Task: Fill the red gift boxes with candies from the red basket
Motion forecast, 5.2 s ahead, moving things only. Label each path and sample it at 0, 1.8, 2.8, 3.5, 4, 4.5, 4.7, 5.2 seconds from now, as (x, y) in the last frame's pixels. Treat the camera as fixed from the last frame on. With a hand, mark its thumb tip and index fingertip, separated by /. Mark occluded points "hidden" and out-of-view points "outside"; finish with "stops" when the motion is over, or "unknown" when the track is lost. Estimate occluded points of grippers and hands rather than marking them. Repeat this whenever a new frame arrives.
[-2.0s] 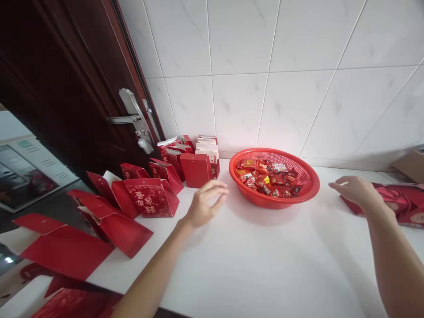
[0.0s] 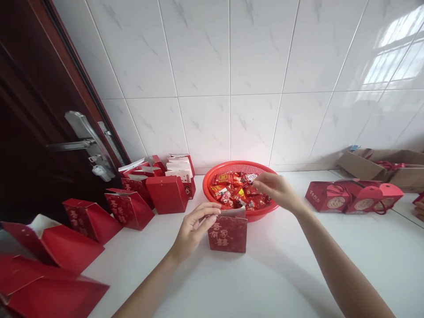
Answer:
left hand: (215, 216)/(221, 214) (230, 179)/(230, 183) (226, 176)/(230, 170) (232, 187)/(232, 181) (233, 188)/(233, 182) (234, 185)/(232, 183) (231, 183)/(230, 184) (229, 179)/(227, 180)
right hand: (251, 185)/(253, 190) (262, 206)/(245, 195) (235, 178)/(238, 181) (258, 189)/(254, 187) (262, 198)/(258, 194) (237, 192)/(232, 183) (237, 194)/(230, 180) (241, 187)/(243, 182)

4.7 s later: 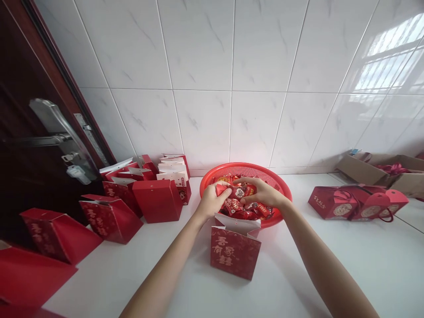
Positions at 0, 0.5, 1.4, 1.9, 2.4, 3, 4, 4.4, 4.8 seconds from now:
handful of red wrapped candies: (222, 190) (219, 188) (223, 189) (227, 188) (230, 189) (241, 221) (239, 239) (234, 256) (234, 256)
left hand: (234, 189)/(232, 189) (232, 185)/(228, 185) (226, 177)/(229, 186) (225, 174)/(230, 188) (227, 179)/(231, 181) (231, 224)/(214, 240) (224, 252)/(226, 233) (220, 255)/(226, 233) (219, 259)/(225, 238)
right hand: (240, 202)/(232, 185) (246, 193)/(247, 187) (246, 179)/(251, 186) (227, 195)/(230, 195) (235, 188)/(239, 190) (249, 208)/(253, 205) (239, 234)/(234, 246) (268, 179)/(266, 183) (256, 195)/(253, 197)

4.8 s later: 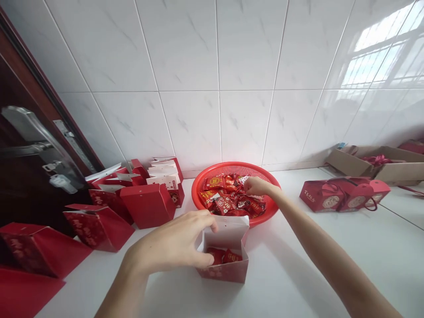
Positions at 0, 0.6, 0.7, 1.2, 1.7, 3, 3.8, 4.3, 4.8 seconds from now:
red floral gift box with gold characters: (224, 255) (224, 258) (225, 258) (230, 267) (244, 287) (232, 261) (221, 253) (211, 248) (217, 240)
handful of red wrapped candies: (223, 256) (223, 256) (223, 256) (226, 267) (241, 278) (231, 264) hidden hidden hidden
left hand: (208, 261)/(215, 240) (207, 263)/(216, 241) (207, 264)/(216, 243) (209, 278)/(209, 272) (213, 303)/(228, 276) (224, 264)/(220, 249) (212, 227)/(226, 207) (208, 211)/(220, 199) (210, 201)/(214, 199)
right hand: (248, 195)/(245, 196) (240, 207)/(236, 205) (243, 207)/(236, 206) (239, 200)/(233, 196) (233, 196)/(231, 196) (256, 217)/(268, 231) (242, 222)/(250, 225) (236, 209)/(236, 215) (236, 204)/(241, 209)

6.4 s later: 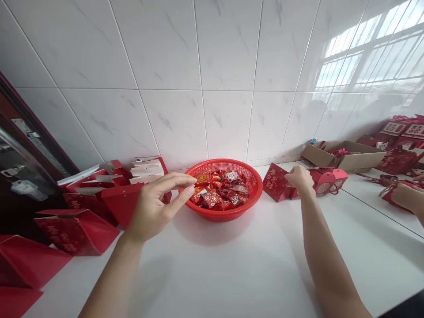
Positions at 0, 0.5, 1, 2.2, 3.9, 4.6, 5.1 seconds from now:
plain red gift box with oval window: (124, 204) (124, 204) (124, 204) (205, 270) (211, 250) stops
left hand: (193, 188)/(196, 185) (185, 185)/(190, 184) (109, 178)/(115, 171) (174, 223)/(182, 241) (194, 222)/(206, 215) (201, 206)/(206, 204) (217, 203)/(221, 203)

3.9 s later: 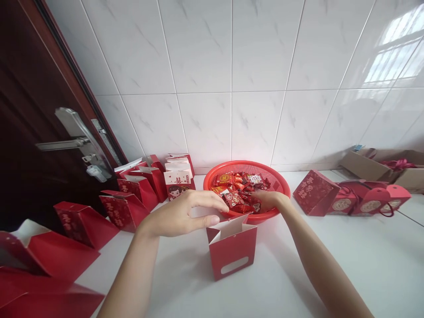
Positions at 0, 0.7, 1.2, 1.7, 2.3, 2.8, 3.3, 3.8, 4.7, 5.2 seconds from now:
handful of red and orange wrapped candies: hidden hidden (242, 198) (238, 192) (227, 185) (224, 183) stops
left hand: (221, 220)/(231, 214) (226, 205)/(230, 203) (240, 204)/(243, 204) (247, 202)/(245, 193) (238, 182)/(234, 184) (235, 182)/(226, 185) (233, 184)/(229, 180) (234, 184)/(230, 180) (234, 184)/(229, 181) (230, 180)/(226, 177)

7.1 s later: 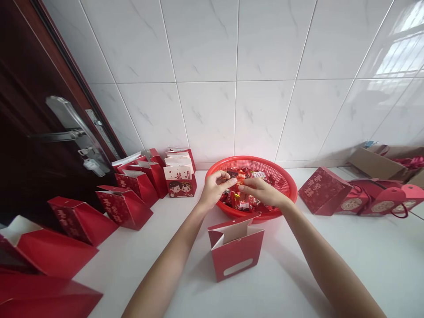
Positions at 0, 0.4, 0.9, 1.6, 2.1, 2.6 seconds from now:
left hand: (239, 180)/(229, 181) (241, 181)/(235, 177) (239, 180)/(236, 176) (238, 179)/(235, 177) stops
right hand: (236, 186)/(242, 198) (236, 186)/(243, 197) (240, 191)/(243, 194) (260, 187)/(267, 187) (261, 185)/(259, 185) (255, 209)/(245, 192)

